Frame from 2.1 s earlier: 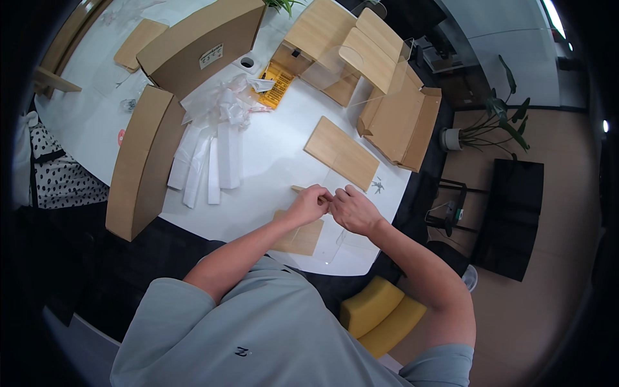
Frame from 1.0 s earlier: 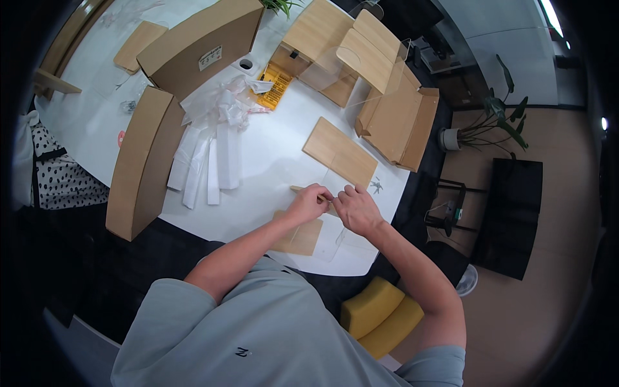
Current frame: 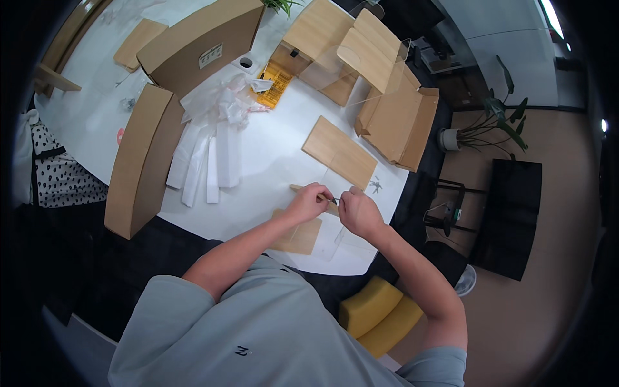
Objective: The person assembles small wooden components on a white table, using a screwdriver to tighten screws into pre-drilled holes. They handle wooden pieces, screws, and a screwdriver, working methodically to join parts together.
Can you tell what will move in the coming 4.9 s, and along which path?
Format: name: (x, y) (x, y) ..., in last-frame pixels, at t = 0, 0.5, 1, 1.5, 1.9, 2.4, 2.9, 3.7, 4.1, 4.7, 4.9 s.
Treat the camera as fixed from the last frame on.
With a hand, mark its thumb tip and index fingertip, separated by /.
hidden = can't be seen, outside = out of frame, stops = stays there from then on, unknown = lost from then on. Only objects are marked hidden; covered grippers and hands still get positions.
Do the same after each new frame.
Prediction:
small metal hex key: hidden hidden hidden hidden hidden hidden (334, 196) hidden hidden (348, 247) (342, 234)
left hand: (326, 202)/(329, 199) (325, 205)/(330, 192) (325, 205)/(330, 193) (323, 203)/(330, 194) (324, 203)/(331, 193) (323, 201)/(331, 192) (323, 201)/(331, 193) (325, 202)/(331, 193) (322, 202)/(330, 194) (313, 200)/(319, 193) (312, 198)/(317, 190)
right hand: (343, 202)/(345, 204) (344, 206)/(344, 205) (343, 206)/(345, 205) (339, 209)/(342, 207) (336, 200)/(338, 205) (342, 205)/(344, 205) (340, 206)/(343, 205) (336, 206)/(340, 205) (343, 199)/(343, 204) (348, 244)/(344, 247) (338, 230)/(335, 229)

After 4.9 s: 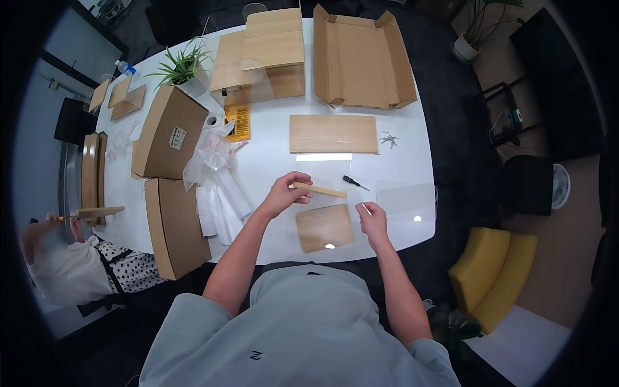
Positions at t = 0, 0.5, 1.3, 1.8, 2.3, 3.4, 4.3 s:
small metal hex key: (366, 208) (354, 191) (353, 189) (378, 185) (375, 158) (345, 170) (343, 172)
small metal screw: hidden hidden hidden hidden (384, 152) (339, 184) (336, 183)
left hand: (306, 190)/(310, 180) (306, 190)/(307, 180) (307, 189)/(307, 179) (305, 195)/(305, 185) (303, 199)/(304, 189) (312, 191)/(313, 180) (328, 188)/(331, 177)
right hand: (358, 206)/(357, 206) (347, 192)/(341, 185) (347, 189)/(341, 183) (381, 181)/(375, 179) (374, 161)/(379, 159) (339, 187)/(341, 185) (338, 188)/(341, 187)

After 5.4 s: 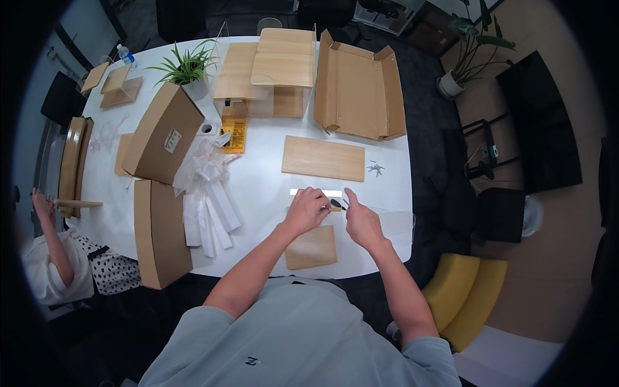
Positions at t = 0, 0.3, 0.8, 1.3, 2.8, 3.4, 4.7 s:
right hand: (350, 213)/(349, 207) (352, 211)/(354, 212) (340, 212)/(344, 213) (340, 212)/(341, 212) (339, 207)/(344, 210) (353, 202)/(355, 203) (354, 215)/(356, 210)

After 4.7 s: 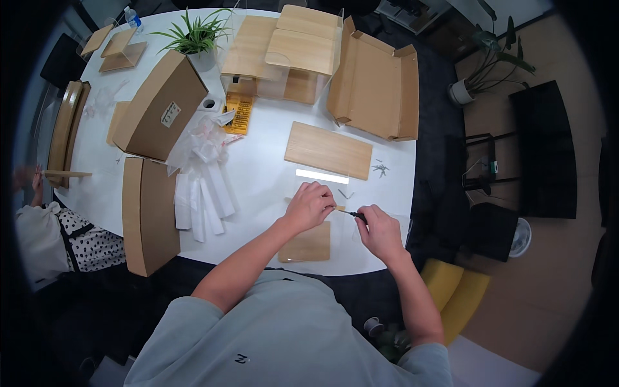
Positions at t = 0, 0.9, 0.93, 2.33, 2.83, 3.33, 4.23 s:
black-handled screwdriver: (356, 215) (339, 211) (338, 211) (340, 210) (338, 210) (336, 209) hidden
right hand: (359, 219)/(362, 214) (348, 214)/(355, 211) (347, 213)/(354, 210) (352, 210)/(350, 207) (351, 213)/(350, 212) stops

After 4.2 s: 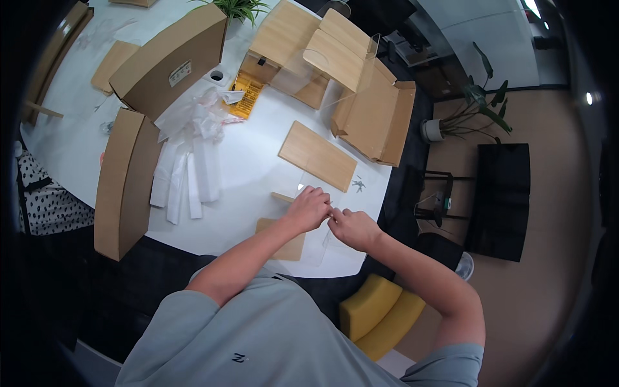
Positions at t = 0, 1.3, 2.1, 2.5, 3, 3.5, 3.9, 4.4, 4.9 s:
left hand: (326, 214)/(325, 212) (302, 197)/(309, 184) stops

